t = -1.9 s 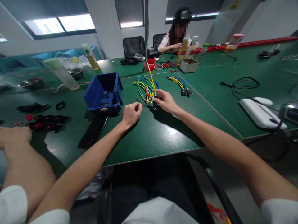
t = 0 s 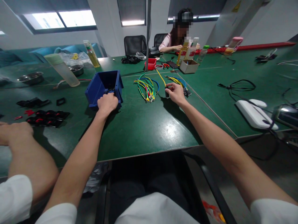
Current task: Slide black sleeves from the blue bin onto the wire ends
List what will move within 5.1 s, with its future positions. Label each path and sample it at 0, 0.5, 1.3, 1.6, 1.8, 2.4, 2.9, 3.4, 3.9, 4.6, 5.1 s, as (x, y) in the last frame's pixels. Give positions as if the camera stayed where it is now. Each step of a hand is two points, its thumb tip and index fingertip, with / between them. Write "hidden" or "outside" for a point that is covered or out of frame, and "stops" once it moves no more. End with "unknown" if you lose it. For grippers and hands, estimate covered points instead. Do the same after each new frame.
yellow wire with black sleeve: (162, 80) (169, 77) (178, 77) (180, 78) (182, 79) (182, 80) stops
right hand: (165, 90)/(165, 87) (172, 87)/(172, 84) (182, 86)/(181, 83) (185, 87)/(184, 83) (186, 87)/(185, 84) (186, 88)/(187, 85) (186, 88)/(188, 85) unknown

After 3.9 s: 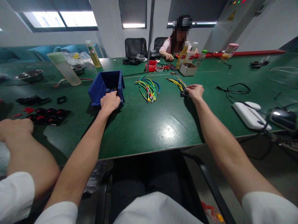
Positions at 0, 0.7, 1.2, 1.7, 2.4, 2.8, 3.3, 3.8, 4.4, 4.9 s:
small black sleeve: hidden hidden (114, 93) (112, 91) (113, 88) (116, 89) (127, 94) (134, 98) (137, 104) (139, 105)
left hand: (116, 97)/(117, 97) (116, 97)/(117, 95) (116, 94)/(116, 92) (114, 90)/(115, 89) (115, 85)/(117, 85) (120, 86)/(120, 86) (131, 93)/(131, 91) (138, 99)/(138, 96) (142, 103)/(143, 103) (144, 105)/(144, 105)
right hand: (186, 90)/(188, 88) (186, 89)/(188, 88) (191, 85)/(191, 85) (192, 81)/(192, 82) (190, 84)/(195, 78) (187, 85)/(188, 80) (181, 87)/(180, 84) (172, 90)/(170, 88) (165, 94)/(165, 95) (163, 94)/(165, 95)

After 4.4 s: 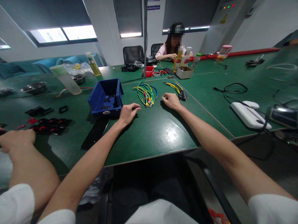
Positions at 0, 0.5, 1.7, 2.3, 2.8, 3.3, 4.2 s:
blue wire: (155, 88) (155, 88) (155, 88) (154, 86) (155, 80) (160, 78) (168, 79)
small black sleeve: (135, 110) (137, 110) (136, 111) (137, 111) (137, 110) (144, 108) (144, 109)
left hand: (140, 109)/(141, 108) (142, 110)/(142, 110) (138, 113)/(141, 111) (136, 112)/(141, 111) (137, 111)/(141, 110) (144, 110)/(147, 108) (145, 110)/(146, 109)
right hand: (163, 98)/(163, 99) (160, 98)/(163, 99) (155, 96)/(160, 98) (159, 95)/(158, 100) (160, 91)/(159, 94) (160, 97)/(160, 99) (153, 101)/(156, 101)

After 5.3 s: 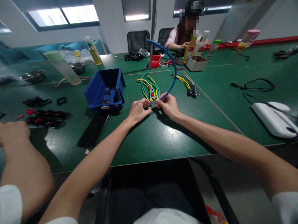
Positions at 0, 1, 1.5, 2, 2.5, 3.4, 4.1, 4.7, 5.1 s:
blue wire: (174, 63) (187, 69) (180, 65) (180, 66) (180, 65) (186, 65) stops

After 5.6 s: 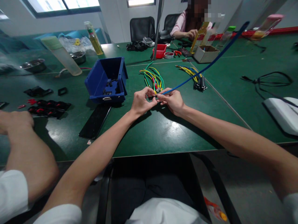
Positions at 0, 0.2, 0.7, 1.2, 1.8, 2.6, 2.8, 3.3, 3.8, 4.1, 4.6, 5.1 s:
blue wire: (210, 65) (210, 59) (191, 58) (210, 88) (209, 90) (198, 97) (202, 95) (207, 91) (210, 84) (210, 77) (211, 69) (207, 58)
right hand: (157, 95)/(160, 95) (156, 96)/(160, 95) (156, 96)/(160, 96) (157, 95)/(161, 94) (159, 93)/(161, 93) (161, 89)/(162, 91) stops

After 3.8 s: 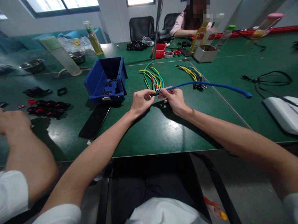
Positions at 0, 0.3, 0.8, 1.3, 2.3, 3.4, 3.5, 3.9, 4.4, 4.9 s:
blue wire: (210, 84) (209, 77) (210, 69) (206, 58) (176, 74) (170, 72) (170, 72) (170, 68) (163, 70) (165, 62)
small black sleeve: (155, 94) (155, 94) (155, 95) (156, 95) (159, 96) (156, 94) (156, 94) (156, 95) (157, 98) (160, 100)
left hand: (154, 98)/(156, 94) (154, 98)/(156, 94) (155, 98)/(157, 95) (154, 99)/(157, 95) (158, 98)/(159, 97) (159, 98)/(157, 95) (158, 96)/(158, 96) (157, 97)/(158, 99) (158, 99)/(158, 100) (158, 100)/(158, 103)
right hand: (161, 88)/(160, 92) (160, 88)/(159, 93) (160, 88)/(160, 94) (161, 88)/(160, 94) (163, 86)/(164, 94) (157, 92)/(157, 82) (156, 92)/(157, 81) (156, 93)/(156, 82) (156, 94)/(154, 91) (161, 93)/(161, 90)

